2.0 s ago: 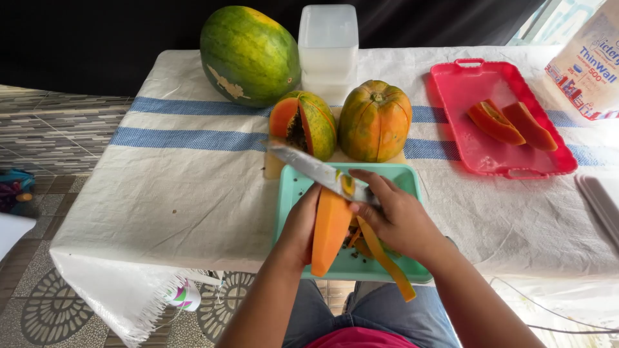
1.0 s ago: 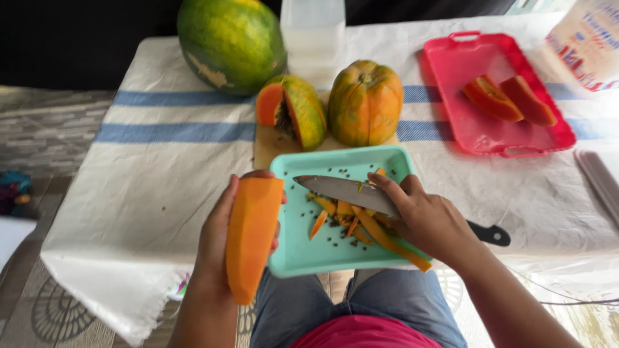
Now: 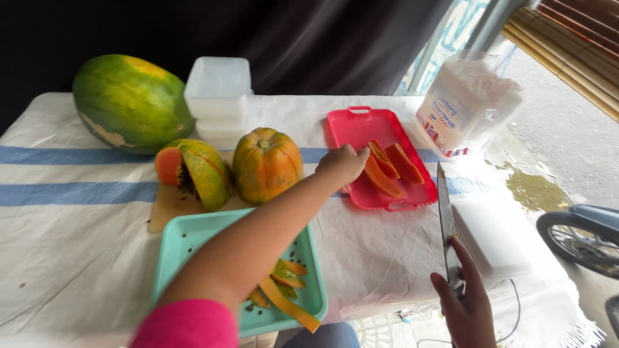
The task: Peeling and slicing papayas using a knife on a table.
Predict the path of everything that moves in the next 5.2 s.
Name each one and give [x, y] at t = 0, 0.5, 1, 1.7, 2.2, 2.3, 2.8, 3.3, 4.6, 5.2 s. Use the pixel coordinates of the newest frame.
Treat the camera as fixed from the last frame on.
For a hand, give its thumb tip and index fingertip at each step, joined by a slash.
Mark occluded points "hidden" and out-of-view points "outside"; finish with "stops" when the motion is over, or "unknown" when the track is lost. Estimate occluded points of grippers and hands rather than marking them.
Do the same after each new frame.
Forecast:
large kitchen knife with black handle: [451, 246] [309, 239] [294, 246] [156, 305] outside outside [337, 231] [345, 231] [346, 226] [283, 233]
papaya wedge: [167, 165] [167, 165] [167, 165] [167, 165] [166, 158] [170, 161] [174, 157] [170, 157] [162, 163] [138, 188]
left hand: [368, 146]/[356, 168] [254, 293]/[261, 261] [179, 229]/[213, 229] [184, 194]/[175, 185] [204, 174]/[178, 170] [186, 180]/[163, 173] [181, 166]/[173, 137] [186, 169]/[181, 137] [171, 174]/[160, 144] [93, 189]/[136, 176]
right hand: [436, 279]/[452, 240] [327, 280]/[320, 241] [304, 283]/[303, 236] [210, 315]/[147, 282] outside/[184, 295] outside/[196, 282] [342, 275]/[347, 223] [350, 278]/[357, 228] [348, 272]/[356, 228] [294, 277]/[293, 232]

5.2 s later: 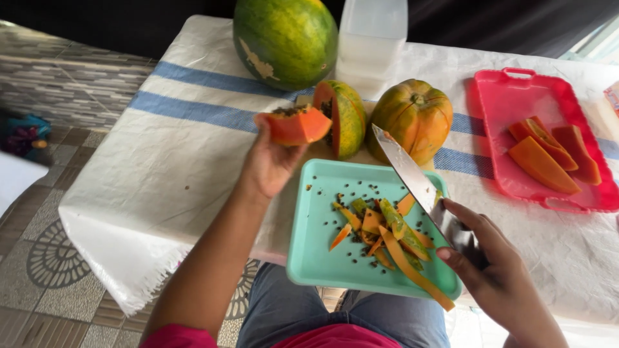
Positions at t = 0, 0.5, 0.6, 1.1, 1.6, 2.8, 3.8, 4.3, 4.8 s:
large kitchen knife with black handle: [435, 205] [392, 251] [389, 256] [388, 263] [390, 258] [401, 230] [447, 194] [410, 195] [430, 191]
papaya wedge: [294, 126] [355, 197] [357, 201] [349, 201] [351, 209] [353, 219] [334, 212] [361, 229] [372, 228]
left hand: [262, 120]/[289, 113] [355, 168]/[363, 180] [350, 166]/[363, 172] [341, 166]/[361, 165] [350, 165]/[370, 163] [358, 174]/[379, 178] [322, 182]/[340, 185] [367, 194]/[388, 202] [362, 183]/[397, 213]
right hand: [442, 253]/[446, 206] [420, 283]/[406, 240] [414, 289]/[400, 245] [413, 296]/[401, 253] [414, 286]/[399, 252] [416, 257]/[409, 224] [448, 224]/[463, 188] [424, 217]/[403, 190] [446, 222]/[425, 193]

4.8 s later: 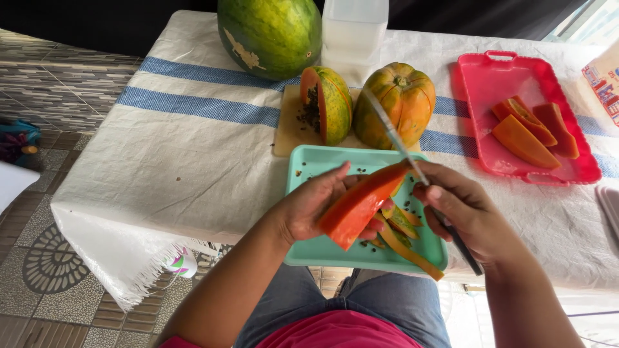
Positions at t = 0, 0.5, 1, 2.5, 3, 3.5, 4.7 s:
large kitchen knife with black handle: [414, 166] [352, 209] [348, 239] [354, 206] [362, 196] [360, 181] [380, 141]
papaya wedge: [360, 205] [362, 178] [348, 187] [355, 192] [363, 210] [367, 207] [365, 201]
left hand: [349, 163]/[384, 190] [344, 153]/[351, 176] [321, 142]/[331, 150] [344, 148]/[342, 148] [362, 157]/[361, 164] [350, 157]/[361, 156] [358, 162]/[371, 163]
right hand: [430, 194]/[409, 168] [370, 243]/[377, 187] [367, 265]/[369, 206] [381, 235]/[374, 199] [385, 222]/[373, 188] [382, 208]/[370, 176] [408, 173]/[393, 149]

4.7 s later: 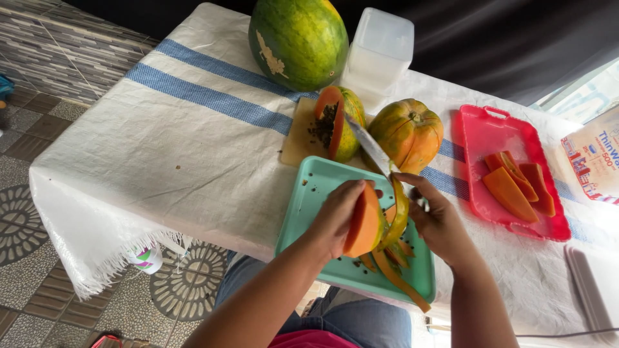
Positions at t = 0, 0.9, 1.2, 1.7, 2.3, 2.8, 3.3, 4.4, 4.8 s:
large kitchen knife with black handle: [387, 166] [333, 249] [334, 245] [342, 238] [348, 222] [359, 209] [363, 198] [358, 208] [359, 211]
papaya wedge: [365, 220] [338, 194] [339, 192] [347, 199] [356, 221] [360, 228] [364, 233] [337, 219] [339, 228]
left hand: [365, 182]/[375, 185] [320, 157]/[334, 156] [321, 156]/[332, 154] [330, 162]/[339, 155] [350, 173]/[359, 168] [359, 176]/[368, 178] [363, 180]/[371, 175] [335, 168]/[349, 176] [344, 175]/[357, 178]
right hand: [408, 201]/[398, 175] [357, 277]/[356, 224] [356, 274]/[358, 231] [362, 269]/[366, 226] [373, 260]/[378, 215] [390, 242]/[384, 202] [378, 227]/[392, 180] [372, 226]/[379, 189] [377, 231]/[375, 198]

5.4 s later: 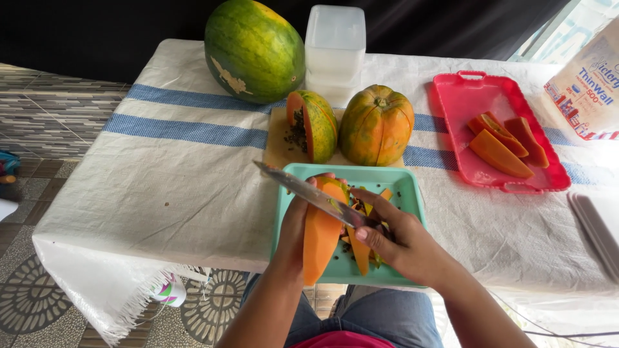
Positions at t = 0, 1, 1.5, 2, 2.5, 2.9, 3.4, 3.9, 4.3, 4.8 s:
large kitchen knife with black handle: [339, 210] [346, 208] [349, 201] [359, 187] [370, 222] [380, 237] [397, 230] [369, 240] [444, 197] [497, 175]
papaya wedge: [322, 230] [329, 231] [332, 234] [317, 234] [323, 196] [457, 165] [497, 163] [471, 151] stops
papaya wedge: hidden hidden hidden hidden hidden hidden hidden [312, 126] [312, 126] [311, 114]
left hand: [313, 182]/[332, 179] [324, 174]/[342, 174] [327, 173]/[346, 178] [312, 185]/[336, 186] [349, 128]/[379, 141] [489, 146]/[480, 146] [513, 159]/[496, 136] [359, 205]/[352, 187] [289, 128]/[282, 121] [330, 121]/[292, 108]
right hand: [358, 230]/[352, 192] [371, 227]/[361, 198] [371, 220]/[363, 189] [380, 208]/[366, 181] [384, 235]/[372, 206] [388, 256]/[377, 218] [402, 251]/[399, 213] [381, 264]/[366, 234] [446, 227]/[458, 194] [467, 203]/[514, 179]

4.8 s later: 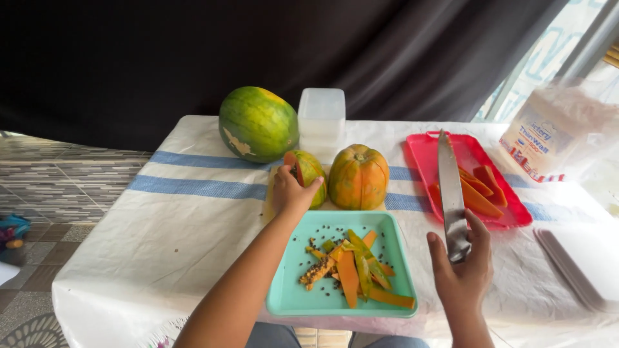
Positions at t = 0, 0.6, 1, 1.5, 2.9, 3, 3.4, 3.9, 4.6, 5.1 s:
large kitchen knife with black handle: [454, 213] [457, 182] [475, 183] [465, 187] [465, 194] [473, 189] [473, 185] [470, 187] [375, 267] [381, 285]
papaya wedge: [305, 171] [306, 173] [303, 173] [299, 180] [298, 183] [296, 184] [297, 184] [270, 193] [320, 228] [319, 237]
left hand: [320, 176]/[289, 167] [328, 182]/[298, 175] [324, 185]/[296, 178] [316, 194]/[291, 179] [308, 201]/[286, 184] [311, 203]/[286, 184] [308, 202]/[283, 180] [280, 193]/[266, 187] [305, 204]/[333, 211] [309, 207]/[336, 219]
right hand: [433, 237]/[468, 215] [438, 197]/[463, 184] [455, 197]/[464, 192] [448, 200]/[459, 190] [453, 202]/[469, 189] [458, 200]/[471, 189] [452, 199]/[462, 193] [449, 205]/[461, 197] [395, 290]/[380, 263] [401, 306]/[384, 277]

